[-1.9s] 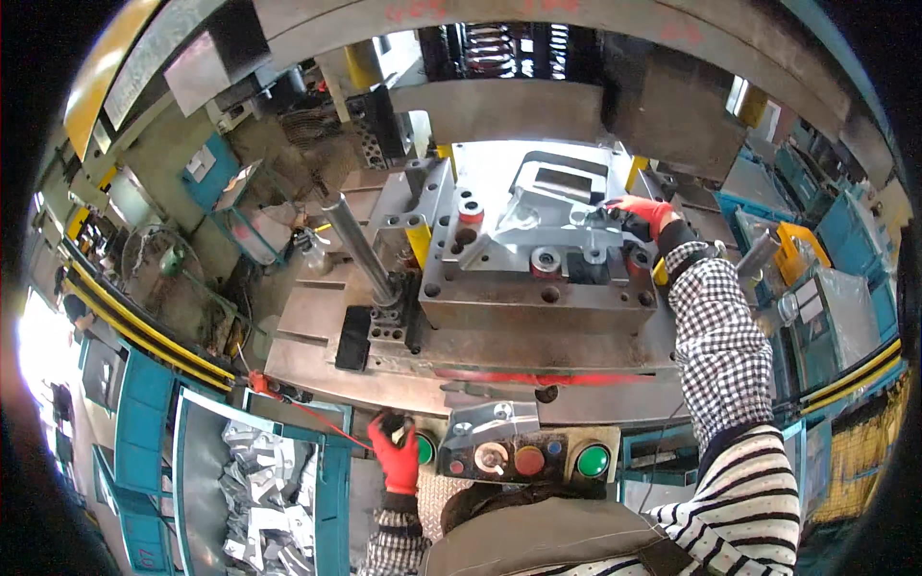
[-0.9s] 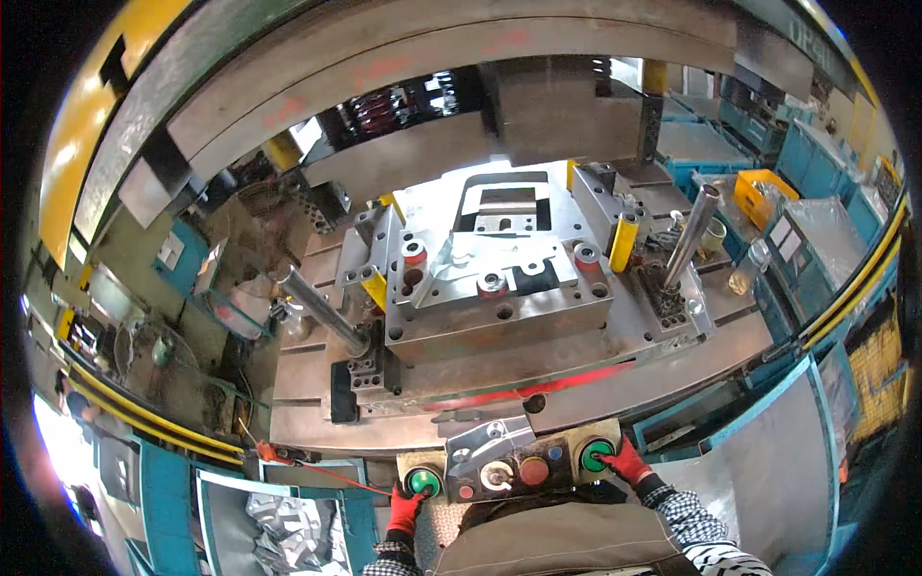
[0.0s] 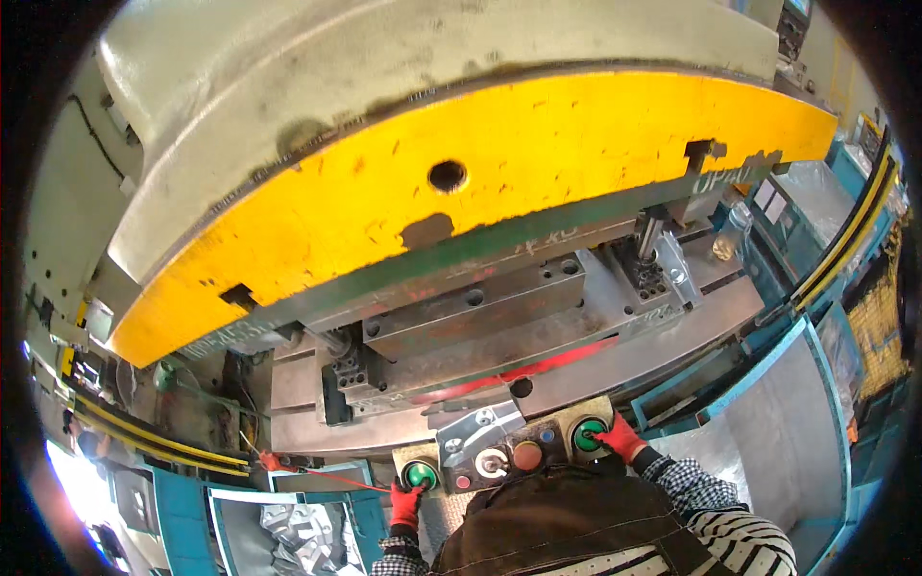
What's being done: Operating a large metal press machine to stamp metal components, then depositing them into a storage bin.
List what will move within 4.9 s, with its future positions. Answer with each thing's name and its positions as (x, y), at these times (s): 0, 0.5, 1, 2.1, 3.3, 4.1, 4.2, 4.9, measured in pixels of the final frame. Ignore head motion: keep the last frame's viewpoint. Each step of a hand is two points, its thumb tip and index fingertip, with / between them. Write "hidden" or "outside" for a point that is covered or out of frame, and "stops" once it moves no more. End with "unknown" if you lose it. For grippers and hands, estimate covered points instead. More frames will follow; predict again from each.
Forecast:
stamped silver metal bracket: (453, 252) (453, 252) (455, 244) (490, 423) (479, 427) stops
stamped silver metal bracket: (676, 268) (676, 268) (676, 268) (690, 271) (453, 249) (439, 251) stops
left hand: (422, 484)/(403, 472) (404, 465)/(395, 461) (416, 240)/(395, 225) (458, 445)/(446, 433) (396, 520)/(379, 512) (425, 483)/(401, 476) stops
right hand: (593, 436)/(604, 409) (593, 434)/(602, 408) (645, 416)/(653, 400) (713, 269)/(713, 270) (508, 218)/(504, 220) (591, 440)/(611, 406) stops

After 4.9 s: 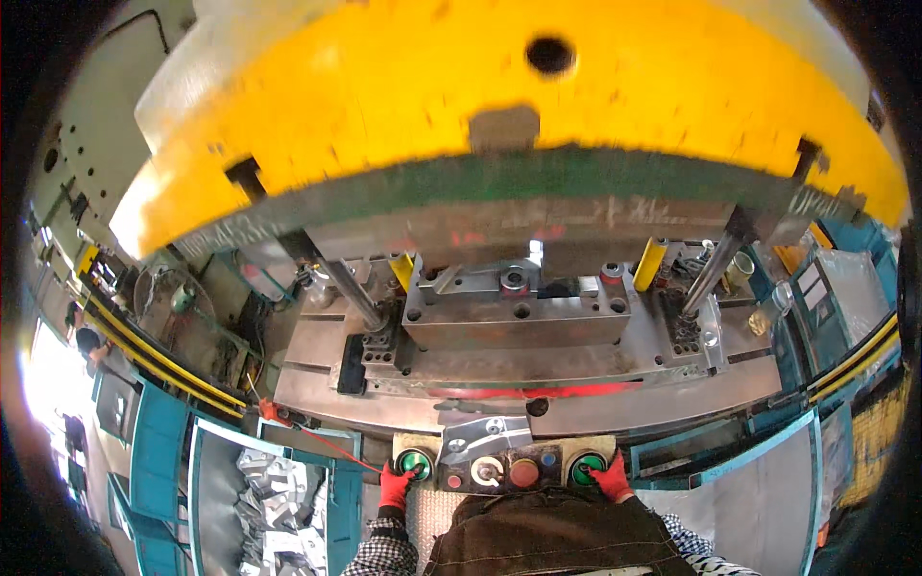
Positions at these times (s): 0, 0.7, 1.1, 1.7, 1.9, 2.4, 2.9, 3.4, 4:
stamped silver metal bracket: (487, 278) (487, 278) (487, 278) (494, 248) (450, 361) (487, 433) stops
stamped silver metal bracket: (710, 328) (710, 328) (710, 328) (710, 328) (710, 328) (720, 336) (693, 407) (541, 253) (508, 260)
left hand: (414, 471)/(391, 456) (407, 457)/(394, 443) (473, 230)/(456, 208) (422, 259)/(418, 236) (379, 385)/(374, 363) (451, 444)/(438, 432) (448, 450)/(438, 430) (396, 478)/(380, 461) (389, 465)/(366, 450)
right hand: (585, 472)/(618, 445) (588, 470)/(610, 444) (612, 470)/(626, 457) (721, 364)/(739, 356) (713, 352)/(718, 356) (752, 341)/(746, 344) (744, 414)/(742, 393) (592, 234)/(583, 229) (555, 284)/(559, 261)

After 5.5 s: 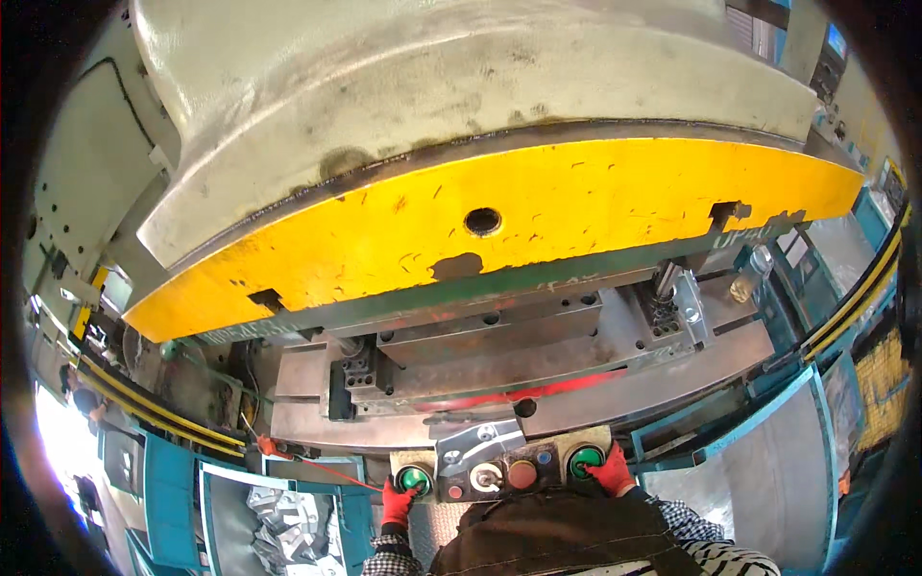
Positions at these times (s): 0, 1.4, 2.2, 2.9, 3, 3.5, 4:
stamped silver metal bracket: hidden (438, 269) (479, 444) stops
stamped silver metal bracket: (691, 307) (691, 307) (712, 317) (533, 282) (505, 250) (475, 262) (466, 271)
left hand: (416, 487)/(394, 473) (370, 297)/(362, 274) (444, 473)/(427, 458) (444, 464)/(427, 445) (429, 473)/(412, 457) (388, 513)/(373, 504) (407, 483)/(391, 473)
right hand: (582, 469)/(612, 439) (701, 351)/(717, 340) (746, 332)/(743, 326) (611, 271)/(598, 252) (569, 223)/(559, 216) (512, 250)/(518, 242) (605, 461)/(606, 436)

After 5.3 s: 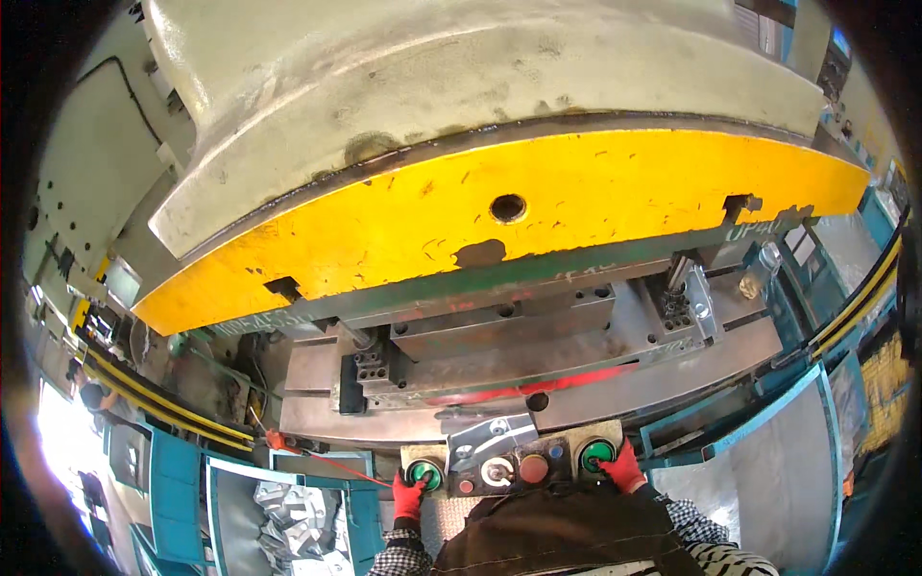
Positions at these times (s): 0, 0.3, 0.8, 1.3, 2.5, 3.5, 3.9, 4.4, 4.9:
stamped silver metal bracket: (481, 263) (481, 263) (492, 251) (463, 258) (494, 437) stops
stamped silver metal bracket: (700, 302) (700, 302) (700, 302) (700, 302) (698, 385) (496, 259) stops
left hand: (425, 478)/(404, 467) (413, 464)/(404, 459) (451, 247)/(432, 226) (386, 291)/(378, 271) (456, 460)/(443, 440) (404, 487)/(381, 477) (430, 486)/(405, 472) stops
right hand: (595, 465)/(624, 433) (596, 462)/(613, 432) (624, 452)/(632, 439) (713, 334)/(730, 324) (739, 385)/(737, 366) (552, 276)/(554, 250) (603, 458)/(621, 425) (598, 459)/(626, 426) (596, 460)/(619, 425)

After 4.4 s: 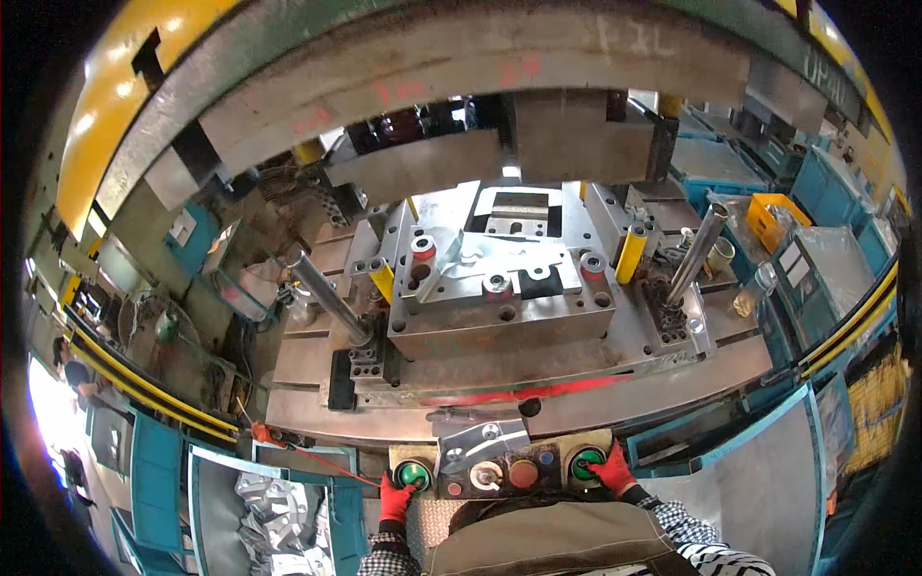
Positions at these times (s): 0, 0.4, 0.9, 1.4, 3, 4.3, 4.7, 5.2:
stamped silver metal bracket: (494, 262) (490, 261) (485, 261) (480, 260) (484, 441) stops
stamped silver metal bracket: (696, 323) (696, 323) (696, 323) (696, 323) (746, 392) (490, 262) stops
left hand: (414, 484)/(388, 466) (415, 482)/(392, 468) (401, 476)/(387, 464) (449, 247)/(433, 223) (447, 460)/(421, 443) (388, 488)/(361, 477) (414, 485)/(394, 473) (414, 483)/(392, 469)
right hand: (586, 467)/(615, 436) (584, 467)/(608, 433) (584, 464)/(602, 433) (616, 455)/(626, 438) (764, 422)/(771, 403) (560, 315)/(560, 289) (594, 468)/(604, 442) (584, 470)/(604, 442)

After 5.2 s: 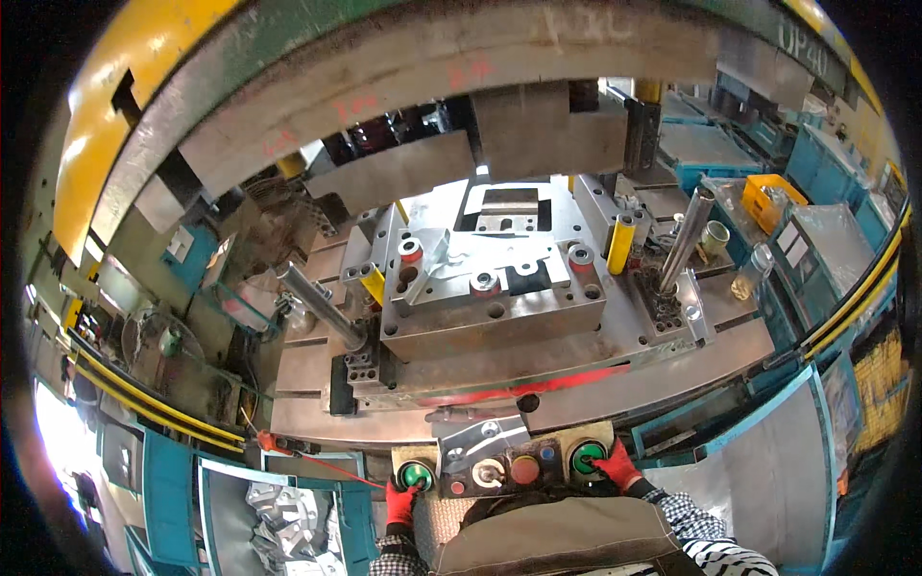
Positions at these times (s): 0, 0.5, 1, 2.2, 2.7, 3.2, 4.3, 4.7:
stamped silver metal bracket: (481, 256) (481, 256) (481, 256) (420, 390) (486, 434) stops
stamped silver metal bracket: (693, 307) (693, 307) (693, 307) (693, 307) (705, 311) (687, 384) (486, 259) (486, 259)
left hand: (419, 484)/(397, 471) (417, 482)/(397, 470) (394, 451)/(383, 446) (342, 409)/(334, 383) (444, 457)/(428, 445) (448, 459)/(435, 443) (404, 488)/(377, 479) (422, 487)/(400, 479)
right hand: (588, 463)/(607, 434) (587, 461)/(606, 433) (593, 458)/(601, 433) (696, 332)/(711, 332) (740, 324)/(732, 322) (744, 385)/(737, 369) (538, 284)/(533, 257) (598, 459)/(606, 433)

